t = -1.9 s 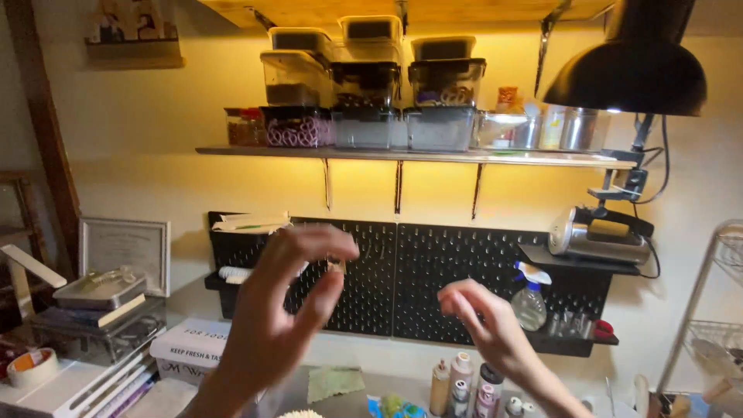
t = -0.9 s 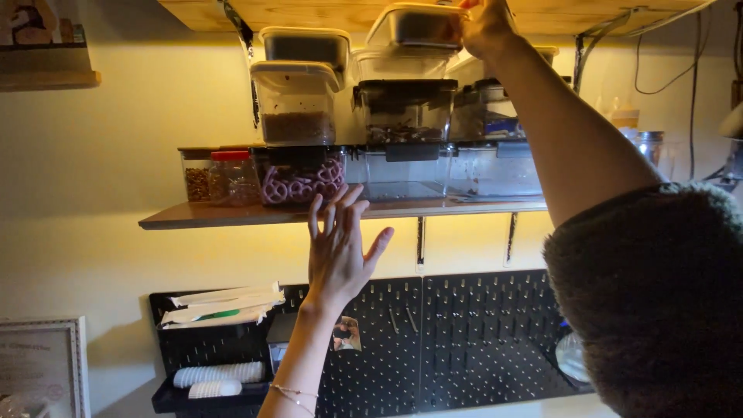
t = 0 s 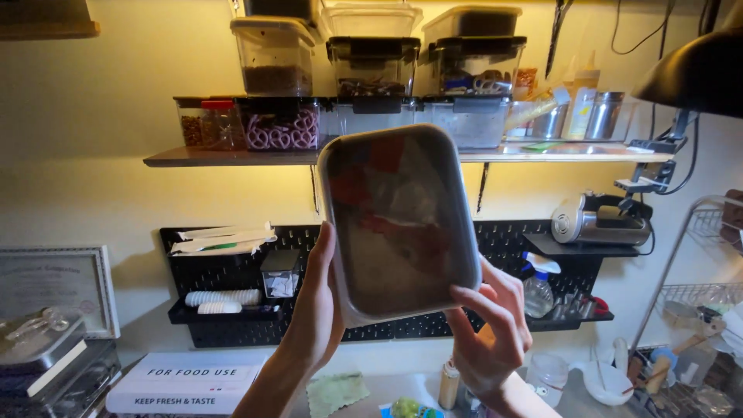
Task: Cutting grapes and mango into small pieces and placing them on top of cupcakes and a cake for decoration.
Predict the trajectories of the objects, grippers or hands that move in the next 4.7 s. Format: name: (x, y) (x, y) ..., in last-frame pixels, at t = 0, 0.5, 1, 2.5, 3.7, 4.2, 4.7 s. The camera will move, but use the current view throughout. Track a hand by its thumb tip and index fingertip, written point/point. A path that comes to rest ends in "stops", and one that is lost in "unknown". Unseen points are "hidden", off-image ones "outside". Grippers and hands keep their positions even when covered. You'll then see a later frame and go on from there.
rectangular metal container: (399, 223) (313, 358) outside outside stops
translucent plastic lid: (399, 221) (312, 355) outside hidden outside stops
red and silver foil cookie packet: (389, 203) (290, 320) outside outside outside outside outside
left hand: (331, 230)/(364, 206) (276, 377)/(260, 320) unknown
right hand: (445, 294)/(459, 285) outside/(392, 413) outside outside outside outside outside

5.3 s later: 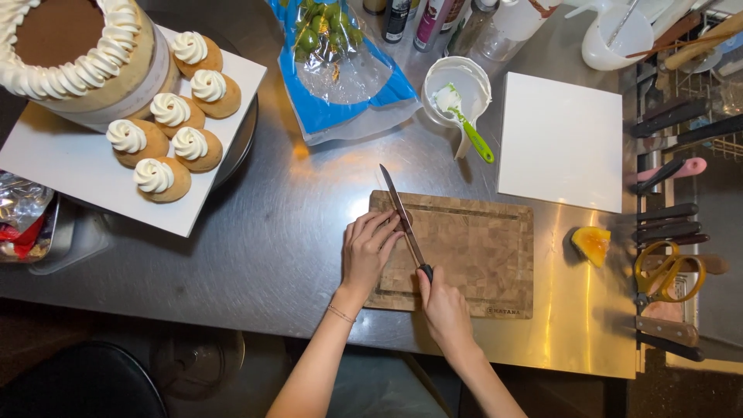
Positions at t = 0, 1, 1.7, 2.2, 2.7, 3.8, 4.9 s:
black cake turntable: (168, 122) (168, 122) (168, 122) (155, 131) (147, 120) stops
chocolate cookie piece: (403, 221) (421, 237) (414, 145) (182, 13) (197, 26) (186, 39) (186, 39)
chocolate cookie piece: hidden (413, 239) (385, 222) (366, 210) (366, 210) (418, 211) (159, 65)
black-handled knife: (409, 232) (504, 247) stops
left hand: (400, 235)/(399, 216) (422, 250)/(411, 213) (194, 261)/(196, 232) (138, 258)/(172, 223) (129, 259)/(169, 225) (203, 237)/(229, 236) (117, 157)/(111, 142)
right hand: (419, 275)/(430, 286) (425, 238)/(427, 223) (411, 150)/(418, 147) (183, 18)/(194, 21) (204, 33)/(208, 22) (420, 215)/(426, 207) (208, 82)/(215, 59)

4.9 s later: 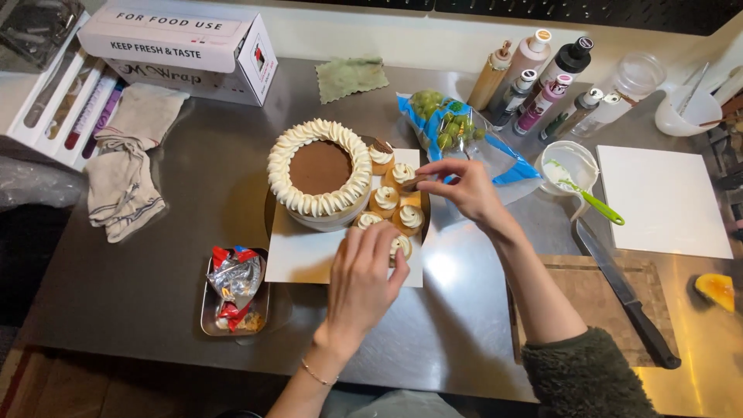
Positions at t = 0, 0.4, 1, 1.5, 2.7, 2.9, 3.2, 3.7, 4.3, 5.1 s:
chocolate cookie piece: (413, 182) (418, 202) (411, 207) (406, 214) (402, 238) stops
black-handled knife: (625, 293) (625, 293) (625, 293) (625, 293) (610, 282) (604, 292) (598, 286) (635, 348) (642, 297) hidden
blue and clear bag of grapes: (467, 142) (467, 142) (467, 142) (467, 142) (467, 142) (467, 142) (467, 142) (467, 142) (457, 155) (483, 131)
left hand: (399, 249)/(397, 240) (403, 267)/(395, 270) (414, 247)/(406, 239) (413, 251)/(399, 252) (553, 271)/(555, 278) (574, 279)/(577, 287) (621, 287)/(612, 286) (526, 223)/(529, 228) (459, 189)/(455, 196) (489, 155)/(501, 150)
right hand: (418, 186)/(422, 169) (425, 209)/(426, 193) (414, 215)/(414, 202) (415, 224)/(418, 199) (619, 312)/(633, 296) (633, 336)/(638, 320) (616, 319)/(591, 322) (649, 372)/(642, 369) (560, 260)/(547, 254) (445, 133)/(451, 123)

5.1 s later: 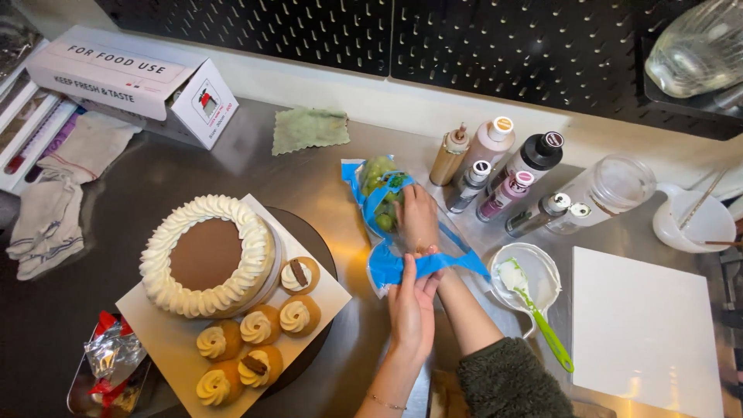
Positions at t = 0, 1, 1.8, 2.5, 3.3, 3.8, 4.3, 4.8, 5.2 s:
blue and clear bag of grapes: (406, 226) (406, 252) stops
left hand: (409, 257)/(427, 251) outside outside outside outside unknown
right hand: (395, 202)/(402, 194) outside outside outside outside outside outside outside outside

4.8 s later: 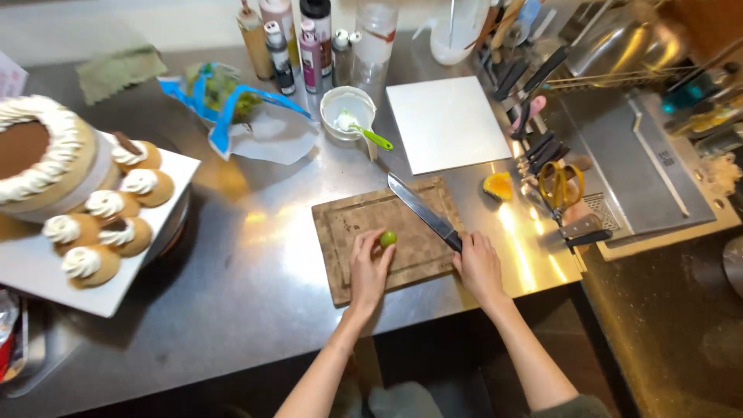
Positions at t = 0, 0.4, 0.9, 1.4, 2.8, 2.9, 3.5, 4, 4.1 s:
black-handled knife: (432, 218) (424, 234) (420, 242) (416, 242) (433, 240) (433, 240) (426, 232) (438, 250) (442, 221)
green grape (cut down to a piece): (388, 239) (393, 221) (392, 218) (392, 217) (404, 218) (404, 219) (406, 220) (392, 209) (373, 223)
left hand: (392, 249)/(388, 233) (394, 232)/(389, 217) (395, 231)/(389, 216) (392, 229)/(384, 214) (411, 225)/(402, 213) (410, 224)/(403, 213) (409, 223)/(403, 214) (399, 214)/(386, 201) (383, 229)/(368, 225)
right hand: (456, 256)/(462, 238) (457, 269)/(457, 279) (449, 277)/(458, 285) (441, 273)/(448, 282) (458, 275)/(465, 293) (458, 276)/(466, 293) (448, 261)/(451, 274) (473, 278)/(476, 283) (471, 253)/(477, 242)

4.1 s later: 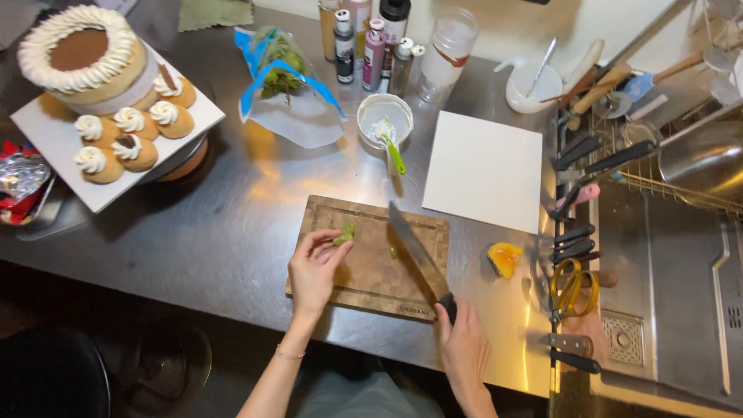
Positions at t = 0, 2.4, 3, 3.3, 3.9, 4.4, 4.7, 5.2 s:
green grape (cut down to a piece): (344, 236) (306, 226) (211, 234) (213, 221) (220, 218) (223, 217) (224, 219) (236, 230)
white plastic cup with handle: (533, 88) (466, 128) (213, 196) stops
thin wooden-handled brush: (564, 95) (532, 168) (290, 221) (252, 239) (261, 222) (257, 224) (266, 229) (305, 244)
long metal spoon: (541, 70) (462, 96) (193, 173) stops
left hand: (350, 246)/(338, 236) (304, 231)/(306, 225) (204, 235)/(213, 232) (204, 222)/(217, 221) (210, 220)/(223, 219) (212, 218)/(225, 215) (213, 218)/(225, 216) (227, 229)/(240, 229)
right hand: (438, 310)/(454, 302) (520, 150)/(516, 141) (272, 216)/(282, 210) (245, 244)/(243, 242) (245, 217)/(249, 219) (240, 220)/(240, 223) (252, 223)/(250, 226) (307, 231)/(303, 245)

